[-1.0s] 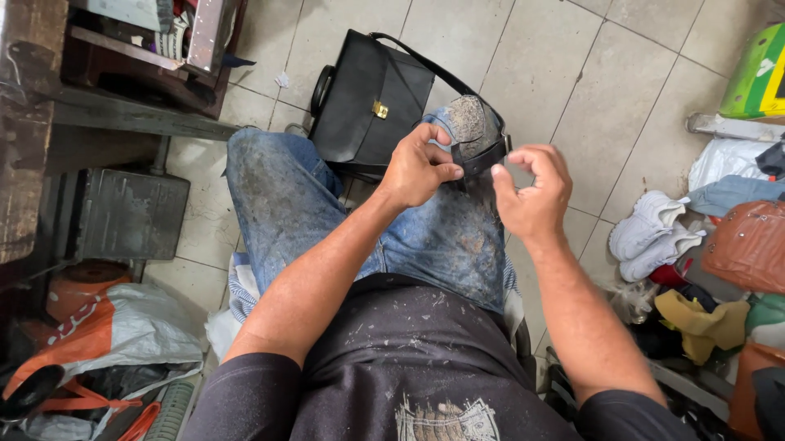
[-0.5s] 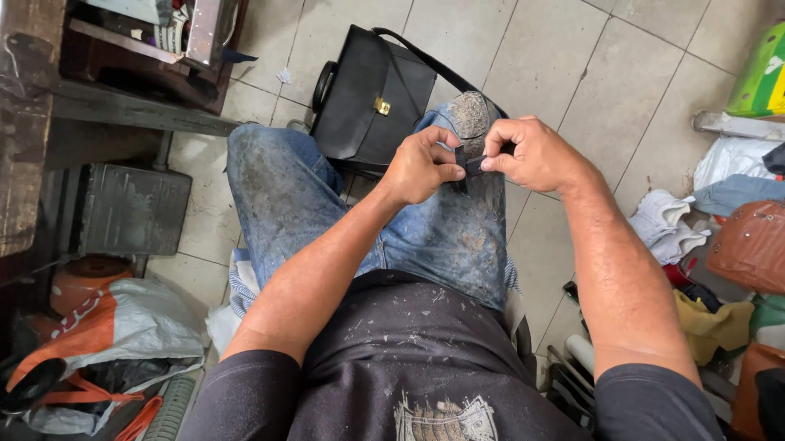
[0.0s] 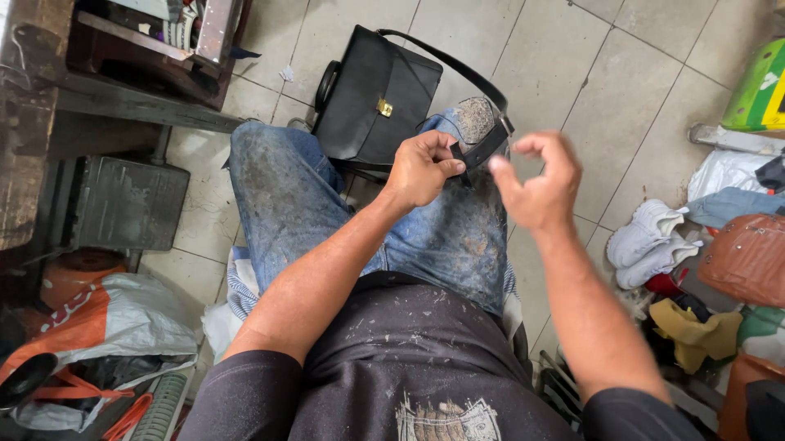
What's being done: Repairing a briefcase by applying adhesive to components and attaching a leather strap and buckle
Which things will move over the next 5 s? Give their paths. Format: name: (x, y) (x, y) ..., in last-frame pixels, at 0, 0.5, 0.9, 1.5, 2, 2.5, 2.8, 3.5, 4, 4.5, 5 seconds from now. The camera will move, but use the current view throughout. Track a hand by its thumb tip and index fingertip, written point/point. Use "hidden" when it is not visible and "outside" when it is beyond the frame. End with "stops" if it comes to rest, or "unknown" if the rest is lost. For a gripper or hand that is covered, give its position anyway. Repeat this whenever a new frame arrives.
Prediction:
black leather strap with buckle: (503, 113) (495, 102) (491, 97) (496, 105) (503, 104) (514, 101) (515, 101) (518, 96) (520, 98) stops
left hand: (459, 168)/(459, 155) (456, 170)/(452, 150) (456, 172)/(453, 155) (464, 174)/(459, 164) (473, 177)/(444, 174) (465, 171)/(470, 168) (472, 171)/(471, 158) (452, 152)/(453, 131) (456, 155)/(460, 135) (455, 162)/(459, 141) (457, 165)/(460, 145)
right hand: (489, 159)/(507, 150) (469, 174)/(482, 177) (469, 173)/(482, 168) (470, 182)/(494, 184) (476, 186)/(502, 192) (479, 182)/(501, 183) (483, 189)/(504, 167) (481, 172)/(486, 150) (477, 165)/(478, 156) (475, 167)/(477, 159) (470, 169)/(476, 163)

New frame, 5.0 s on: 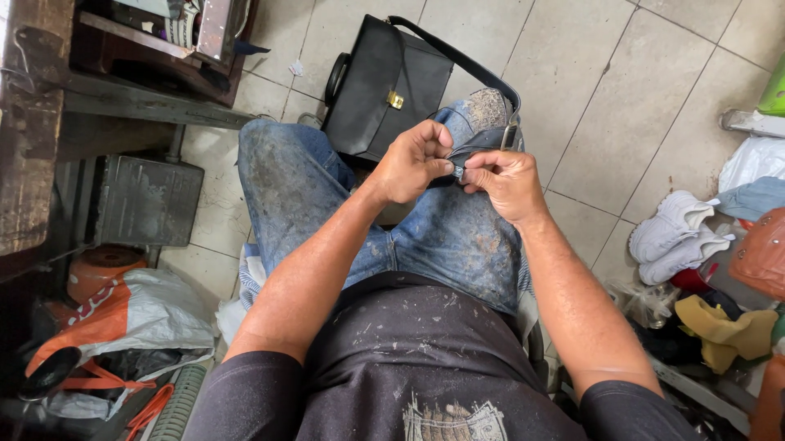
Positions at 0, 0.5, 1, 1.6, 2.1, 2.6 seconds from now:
left hand: (449, 168)/(452, 147) (453, 169)/(452, 148) (449, 176)/(452, 151) (447, 181)/(449, 150) (446, 172)/(437, 148) (440, 182)/(432, 151)

